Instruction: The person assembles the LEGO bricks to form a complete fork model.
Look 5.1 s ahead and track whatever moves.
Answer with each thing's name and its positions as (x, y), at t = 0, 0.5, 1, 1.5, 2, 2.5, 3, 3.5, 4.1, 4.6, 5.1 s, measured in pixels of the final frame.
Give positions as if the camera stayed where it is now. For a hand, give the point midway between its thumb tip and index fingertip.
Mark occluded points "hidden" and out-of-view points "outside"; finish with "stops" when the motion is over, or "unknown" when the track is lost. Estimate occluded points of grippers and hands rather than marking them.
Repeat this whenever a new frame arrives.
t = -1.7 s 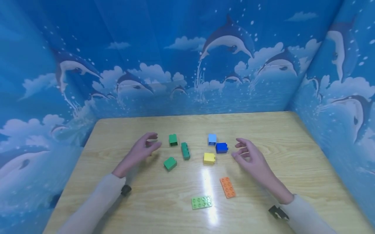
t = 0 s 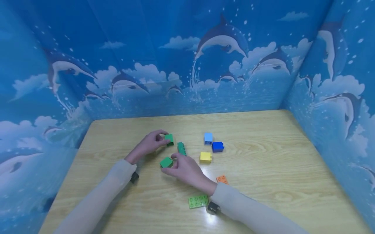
green square brick: (169, 140) (168, 140) (166, 143) (162, 144) (160, 146) (160, 147) (159, 147) (157, 149) (155, 150) (153, 152) (152, 153)
green square brick: (166, 163) (165, 164) (165, 168) (147, 168) (144, 167) (144, 166) (145, 170) (147, 173) (150, 165) (157, 150) (154, 147)
left hand: (169, 137) (168, 138) (165, 141) (161, 143) (159, 145) (158, 145) (157, 145) (154, 148) (154, 149) stops
right hand: (166, 163) (166, 164) (164, 169) (166, 173) (149, 169) (143, 166) (144, 171) (143, 172) (144, 163) (154, 149) (152, 146)

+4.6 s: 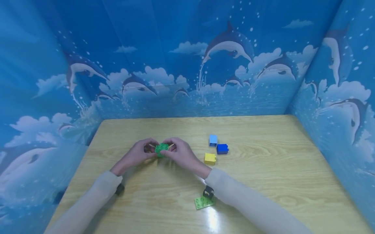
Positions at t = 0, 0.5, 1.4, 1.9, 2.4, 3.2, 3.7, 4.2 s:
light green flat plate: (204, 202) (204, 202) (204, 202) (204, 202) (204, 202) (204, 202) (206, 200) (203, 193)
left hand: (158, 149) (157, 150) (157, 150) (154, 149) (149, 160) (190, 193) (199, 205) (197, 196)
right hand: (161, 148) (158, 145) (157, 144) (163, 141) (179, 147) (225, 173) (227, 184) (228, 188)

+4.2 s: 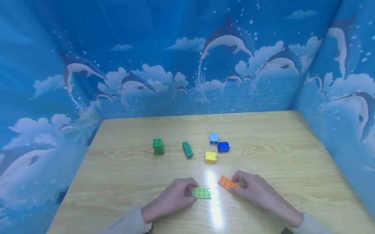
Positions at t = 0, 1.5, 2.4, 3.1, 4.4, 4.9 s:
light green flat plate: (202, 193) (202, 184) stops
orange flat plate: (229, 184) (219, 183) stops
yellow square brick: (211, 157) (211, 157) (211, 157) (211, 157) (212, 158) (224, 156)
left hand: (197, 195) (196, 186) stops
right hand: (229, 187) (222, 183) (223, 173) (213, 158) (214, 159) (226, 158)

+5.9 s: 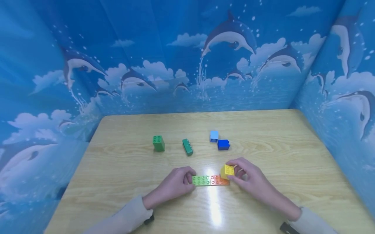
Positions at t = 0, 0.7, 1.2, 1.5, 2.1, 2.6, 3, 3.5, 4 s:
right hand: (227, 172) (226, 177) (226, 177) (226, 179) (223, 180) (224, 179) (223, 179) (230, 159) (230, 146)

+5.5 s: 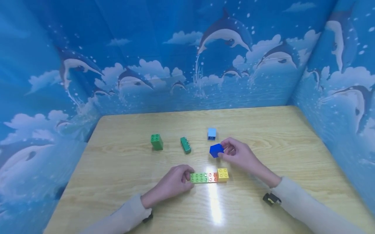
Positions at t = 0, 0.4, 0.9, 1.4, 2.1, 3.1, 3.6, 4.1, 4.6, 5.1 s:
dark blue square brick: (217, 150) (213, 155) (210, 167) (210, 172) (210, 174) stops
left hand: (193, 180) (193, 180) (192, 179) (192, 179) (192, 180) (193, 180) (193, 180) (194, 177) (198, 156) (201, 140)
right hand: (219, 151) (215, 155) (210, 167) (209, 174) (209, 175) stops

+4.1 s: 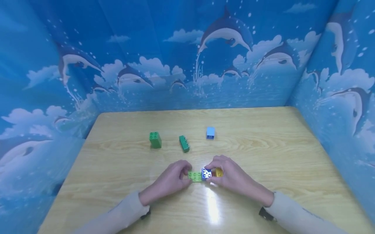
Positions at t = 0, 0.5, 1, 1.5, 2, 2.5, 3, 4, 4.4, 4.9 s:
light blue square brick: (210, 133) (210, 133) (210, 133) (210, 133) (211, 133) (211, 132) (212, 135) (212, 138) (210, 139) (204, 141)
left hand: (192, 175) (196, 154) (200, 139) (207, 127) (211, 128) (211, 130) (212, 134) (211, 136) (209, 137) (202, 138)

